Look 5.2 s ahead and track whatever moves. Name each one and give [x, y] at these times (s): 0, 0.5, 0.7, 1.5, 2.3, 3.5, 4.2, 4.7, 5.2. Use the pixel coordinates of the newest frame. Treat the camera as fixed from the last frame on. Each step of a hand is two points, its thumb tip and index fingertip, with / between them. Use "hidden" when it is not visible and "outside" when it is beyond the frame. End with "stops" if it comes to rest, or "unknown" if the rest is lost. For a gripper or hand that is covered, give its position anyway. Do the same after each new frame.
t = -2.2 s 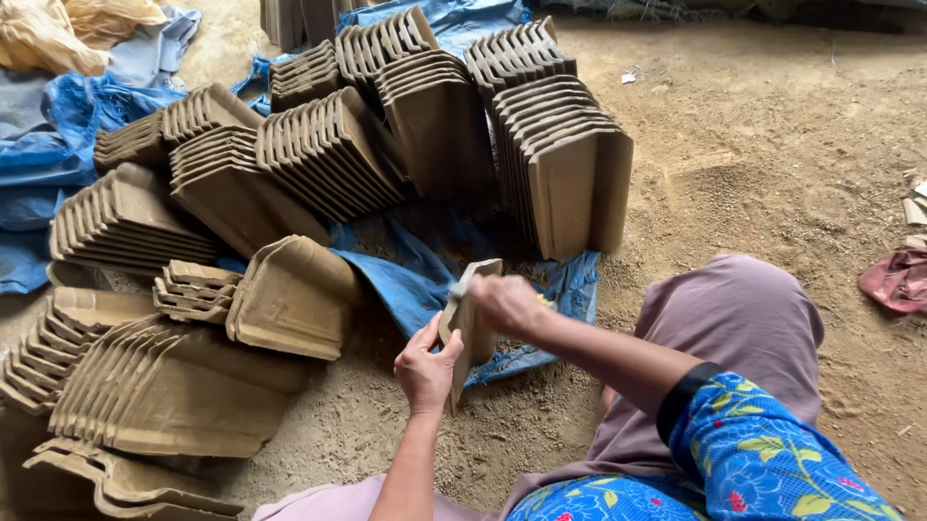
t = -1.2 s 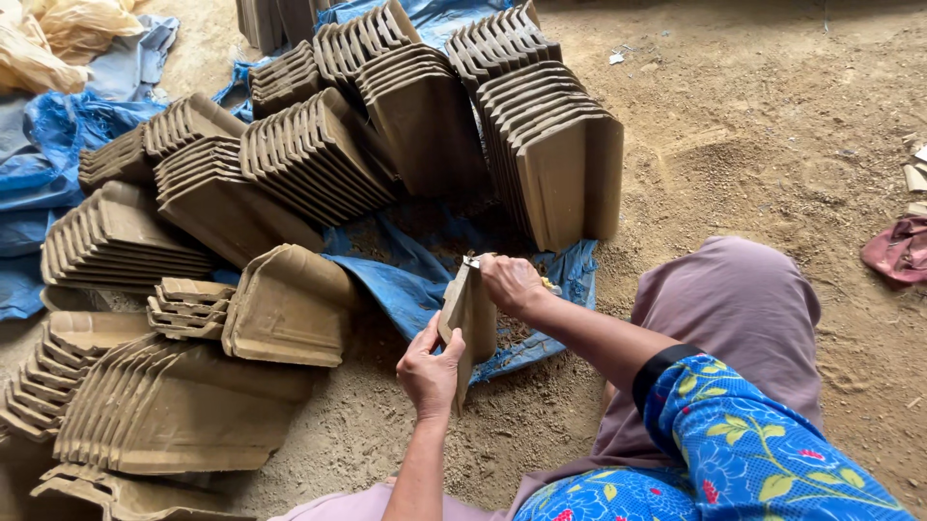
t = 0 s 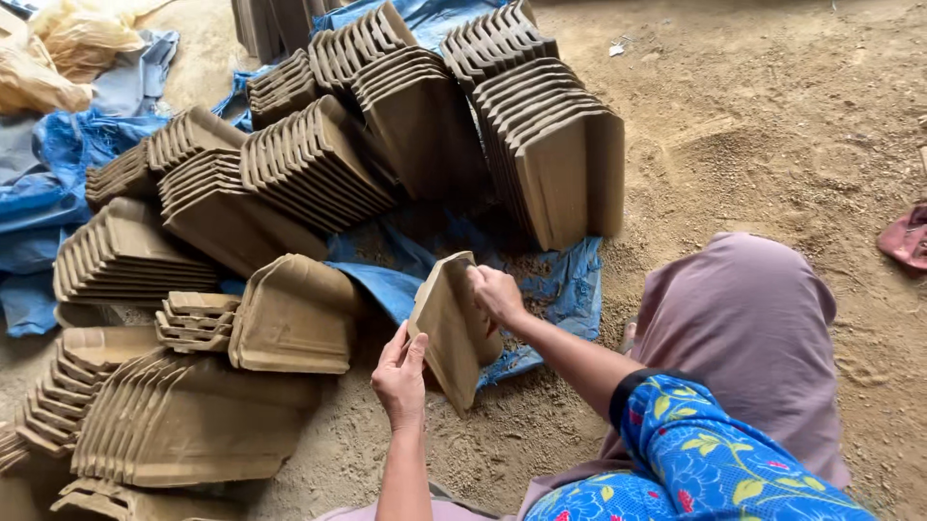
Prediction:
brown clay roof tile: [453, 330] [444, 333] [449, 327] [443, 329] [437, 353] [446, 350] [438, 355] [416, 366] [408, 373]
small trimming knife: [475, 275] [442, 303] [422, 323] [412, 347] [466, 352] [479, 318] [499, 327] [452, 344] [458, 346]
left hand: [422, 337]/[403, 325] [416, 342]/[400, 325] [411, 342]/[397, 326] [401, 346]/[395, 326] [458, 356]/[434, 332] [465, 347]/[439, 341] [435, 355]/[430, 346] [428, 368]/[377, 349] [393, 387]/[352, 377]
right hand: [471, 269]/[473, 289] [440, 300]/[445, 328] [422, 322]/[434, 347] [406, 352]/[430, 373] [489, 365]/[484, 365] [495, 326]/[494, 331] [509, 337]/[508, 337] [470, 354]/[463, 355] [473, 354]/[468, 355]

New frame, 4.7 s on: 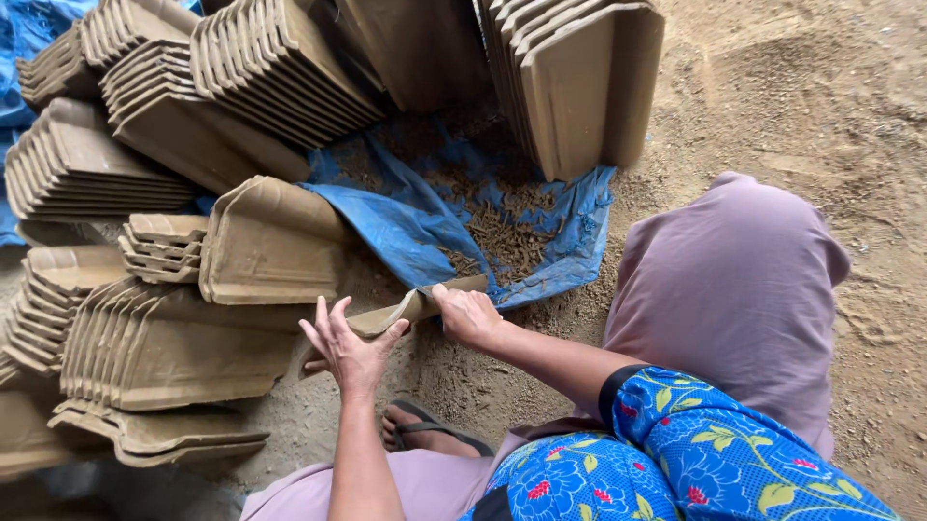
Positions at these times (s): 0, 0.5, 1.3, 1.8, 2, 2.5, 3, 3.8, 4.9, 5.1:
brown clay roof tile: [391, 318] [385, 321] [377, 326] [385, 323] [392, 322] [370, 322] [395, 341] [428, 291] stops
small trimming knife: [432, 294] [440, 292] [416, 287] [446, 296] [496, 296] [393, 306] [412, 293] [442, 271] [510, 227] [508, 228]
left hand: [403, 321]/[348, 299] [368, 336]/[325, 323] [365, 340]/[326, 331] [370, 344]/[327, 330] [370, 345]/[328, 331] [385, 331]/[317, 292] [337, 318]/[352, 330] [415, 324]/[409, 296] [407, 338]/[408, 318] [402, 339]/[402, 318]
right hand: [451, 306]/[444, 306] [456, 302]/[451, 301] [416, 299]/[421, 302] [456, 300]/[461, 308] [504, 303]/[508, 307] [393, 325]/[399, 311] [451, 362]/[451, 342] [444, 278]/[460, 285] [522, 240]/[524, 239] [512, 228]/[511, 235]

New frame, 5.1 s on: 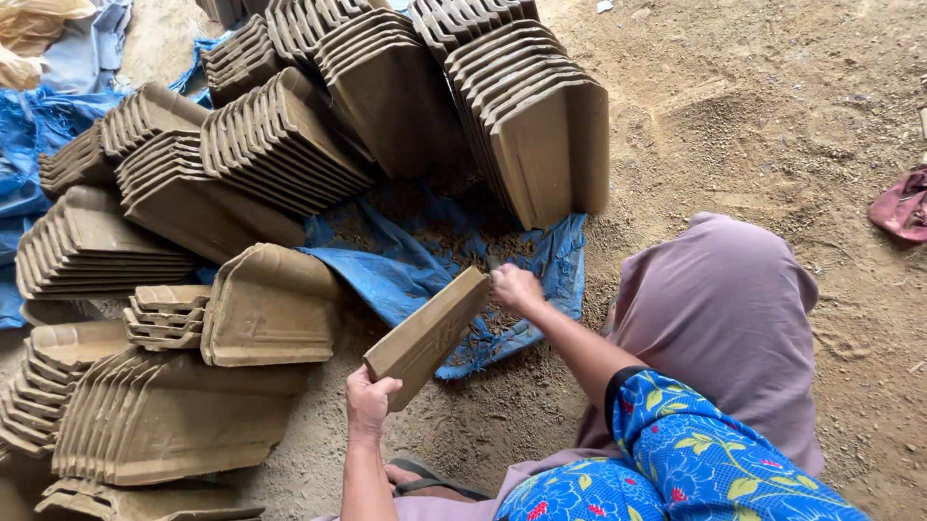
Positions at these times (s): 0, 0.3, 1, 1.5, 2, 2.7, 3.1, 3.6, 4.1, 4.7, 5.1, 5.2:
brown clay roof tile: [427, 334] [424, 336] [427, 332] [407, 356] [406, 356] [394, 370] [391, 382] [394, 374] [402, 358] [407, 337] [409, 310] [415, 313]
small trimming knife: [492, 272] [446, 296] [356, 396] [464, 291] [469, 298] [460, 305] [452, 315] [464, 318] [462, 325] [460, 281] [443, 238] [446, 245]
left hand: [398, 383]/[398, 363] [407, 380]/[406, 355] [388, 388]/[380, 366] [352, 367]/[357, 381] [347, 370]/[346, 378] [319, 383]/[315, 402] [321, 404]/[325, 419] [324, 410]/[319, 412] [388, 364]/[377, 352] [394, 352]/[382, 340] [388, 353]/[372, 344] [394, 352]/[379, 347]
right hand: [495, 271]/[496, 278] [444, 297]/[442, 324] [368, 413]/[377, 432] [471, 303]/[472, 309] [489, 306]/[483, 305] [482, 310]/[478, 315] [458, 317]/[463, 324] [488, 334]/[474, 334] [480, 339]/[470, 337] [445, 296]/[452, 291] [435, 252]/[439, 255] [439, 258]/[440, 259]

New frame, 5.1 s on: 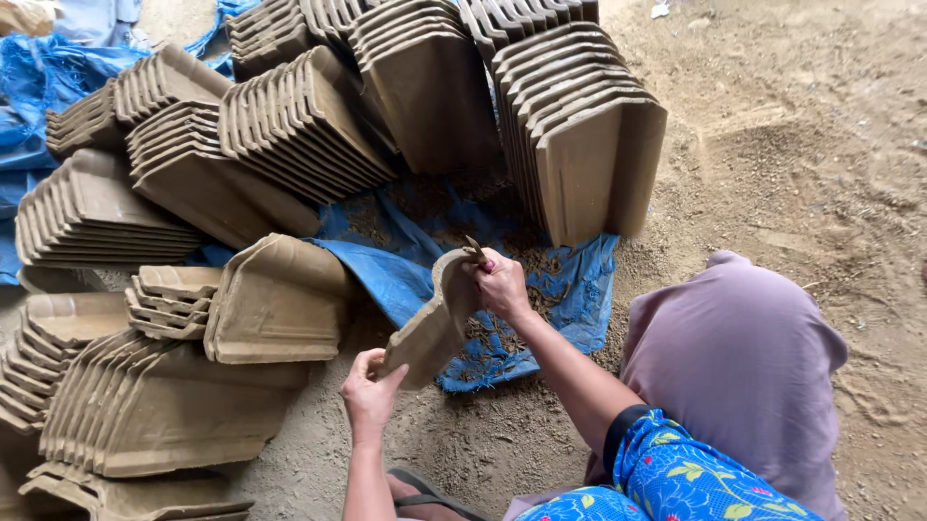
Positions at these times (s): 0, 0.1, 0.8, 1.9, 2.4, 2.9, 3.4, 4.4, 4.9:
brown clay roof tile: [432, 326] [438, 330] [459, 331] [464, 321] [462, 318] [446, 328] [456, 314] [458, 327] [459, 326]
small trimming knife: [477, 252] [479, 260] [464, 318] [442, 337] [428, 359] [443, 316] [428, 349] [472, 273] [480, 261]
left hand: [405, 369]/[389, 357] [411, 368]/[396, 362] [429, 347]/[421, 325] [437, 341]/[434, 336] [428, 340]/[423, 337] [414, 337]/[417, 334] [432, 344]/[420, 334] [448, 344]/[439, 331] [448, 346]/[442, 334]
right hand: [466, 266]/[470, 270] [471, 273]/[471, 275] [459, 324]/[474, 350] [444, 344]/[458, 369] [429, 360]/[445, 383] [431, 332]/[455, 343] [423, 351]/[444, 375] [476, 285]/[486, 260] [486, 273]/[486, 243]

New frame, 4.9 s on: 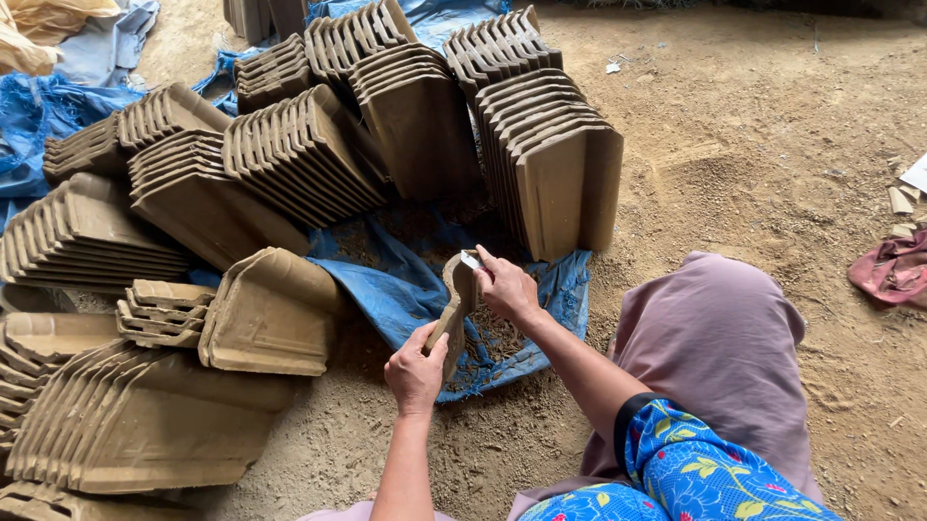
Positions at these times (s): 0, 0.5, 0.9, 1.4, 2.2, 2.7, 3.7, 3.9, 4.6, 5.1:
brown clay roof tile: [453, 318] [462, 308] [461, 309] [464, 308] [453, 324] [447, 325] [447, 326] [441, 328] [439, 334] [432, 340]
small trimming knife: [471, 262] [481, 255] [470, 263] [472, 257] [446, 298] [432, 285] [445, 266] [446, 288] [438, 268] [516, 381]
left hand: [443, 338]/[437, 327] [462, 340]/[453, 328] [459, 342]/[452, 331] [466, 341]/[458, 332] [451, 342]/[441, 332] [445, 342]/[436, 333] [442, 344]/[434, 335] [435, 341]/[426, 331] [429, 347]/[421, 333] [414, 335]/[403, 329]
right hand: [477, 271]/[476, 246] [482, 260]/[482, 247] [471, 269]/[473, 249] [474, 263]/[477, 248] [454, 299]/[443, 254] [441, 292]/[428, 280] [453, 274]/[444, 251] [454, 297]/[445, 278] [445, 280]/[437, 260] [483, 352]/[486, 350]

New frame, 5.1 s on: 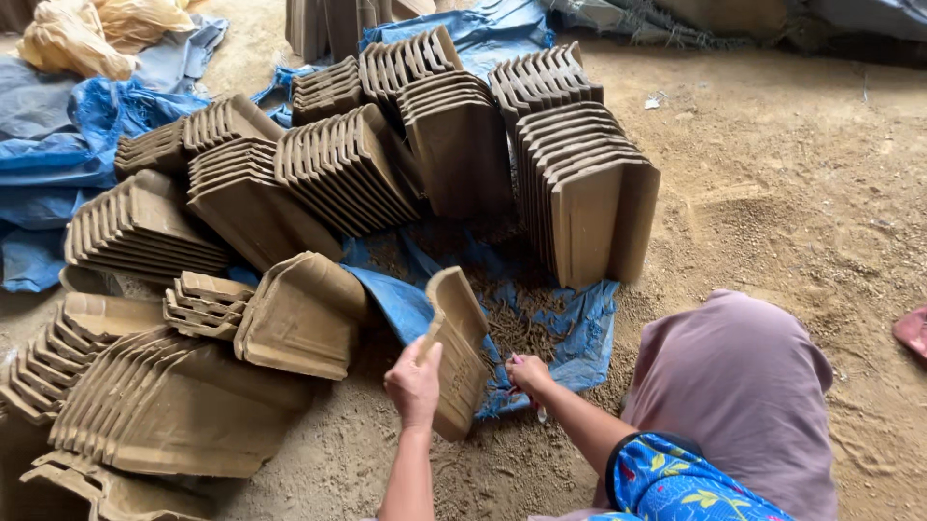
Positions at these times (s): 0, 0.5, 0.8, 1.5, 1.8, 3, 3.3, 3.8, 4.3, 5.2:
brown clay roof tile: [456, 350] [449, 334] [469, 356] [469, 360] [485, 350] [592, 225] [602, 230] [621, 225] stops
small trimming knife: [533, 401] [530, 252] [502, 277] [505, 308] [537, 297] [612, 173] [629, 146] [390, 272] [306, 283] [468, 284]
brown clay roof tile: [303, 317] [303, 317] [303, 317] [303, 317] [303, 317] [303, 317] [303, 317] [303, 317] [310, 324] [457, 347]
left hand: [438, 343]/[428, 336] [365, 369]/[352, 364] [443, 385]/[447, 406] [439, 344]/[430, 323] [461, 336]/[452, 318] [561, 189]/[552, 175] [518, 221]/[509, 201] [272, 349]/[238, 370] [299, 351]/[285, 355] [430, 350]/[417, 343]
right hand: [502, 367]/[505, 366] [513, 270]/[497, 269] [487, 299]/[485, 294] [504, 308]/[516, 315] [537, 298]/[548, 304] [626, 167]/[631, 164] [631, 161]/[636, 161] [390, 277]/[398, 276] [318, 282]/[323, 283] [475, 290]/[484, 293]

